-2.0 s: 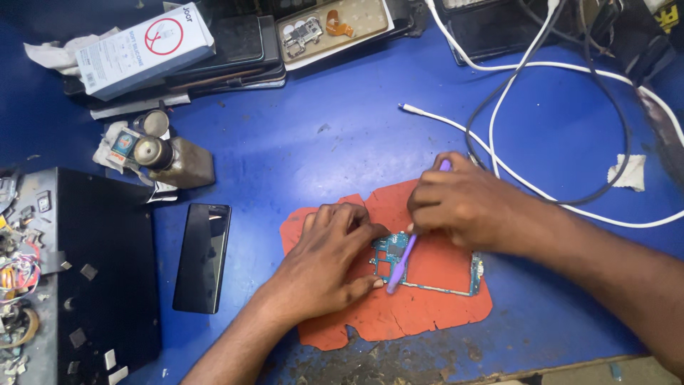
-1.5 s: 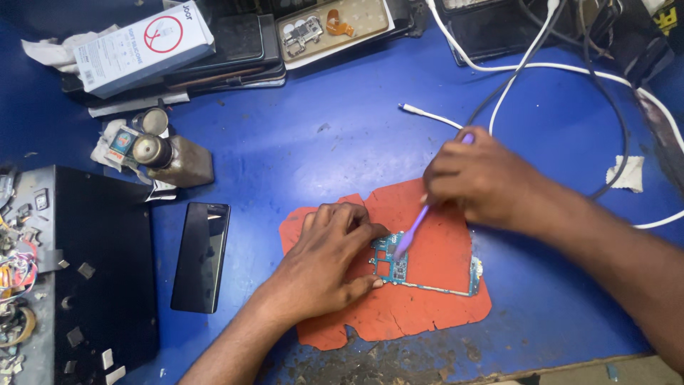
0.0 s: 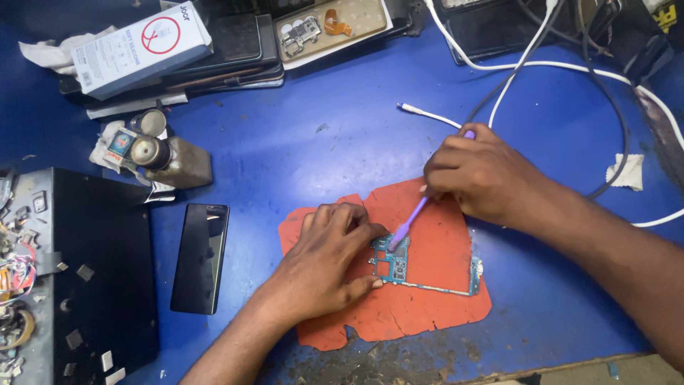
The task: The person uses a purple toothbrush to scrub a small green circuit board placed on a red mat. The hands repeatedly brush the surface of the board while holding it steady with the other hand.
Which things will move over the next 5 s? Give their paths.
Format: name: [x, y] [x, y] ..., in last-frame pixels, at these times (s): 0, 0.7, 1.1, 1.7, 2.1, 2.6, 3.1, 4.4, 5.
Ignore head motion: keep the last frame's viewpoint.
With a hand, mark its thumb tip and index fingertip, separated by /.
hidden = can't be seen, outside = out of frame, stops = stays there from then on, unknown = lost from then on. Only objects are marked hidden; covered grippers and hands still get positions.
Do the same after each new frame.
purple toothbrush: [426, 199] [415, 220] [418, 226] [416, 235] [430, 209] [419, 225] [426, 198] [413, 215] [413, 221]
right hand: [430, 198]/[432, 199] [445, 212]/[424, 209] [443, 225]/[424, 221] [452, 220]/[430, 221] [456, 209]/[430, 208] [457, 220]/[432, 211] [439, 200]/[429, 197] [444, 203]/[428, 205] [455, 216]/[426, 208]

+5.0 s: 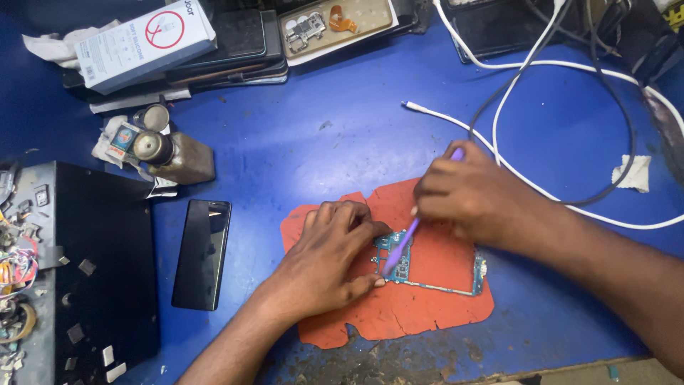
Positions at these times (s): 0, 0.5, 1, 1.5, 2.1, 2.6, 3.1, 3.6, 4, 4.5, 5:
purple toothbrush: [417, 220] [433, 200] [418, 233] [430, 206] [434, 199] [417, 220] [421, 213] [428, 209] [436, 193] [419, 221] [420, 208]
right hand: [459, 217]/[430, 208] [441, 197]/[434, 200] [452, 221]/[431, 220] [452, 208]/[434, 209] [446, 199]/[435, 199] [455, 216]/[431, 209] [448, 209]/[435, 208] [451, 215]/[434, 209] [444, 191]/[437, 195] [451, 213]/[429, 210] [448, 205]/[433, 202]

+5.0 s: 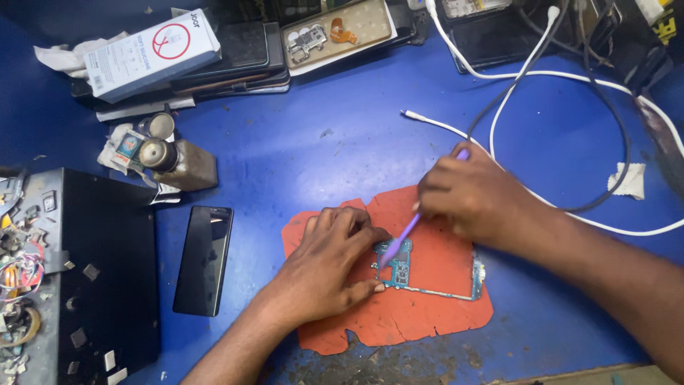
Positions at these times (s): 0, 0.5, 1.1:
right hand: [446, 211]/[431, 209] [438, 212]/[413, 211] [452, 199]/[423, 202]

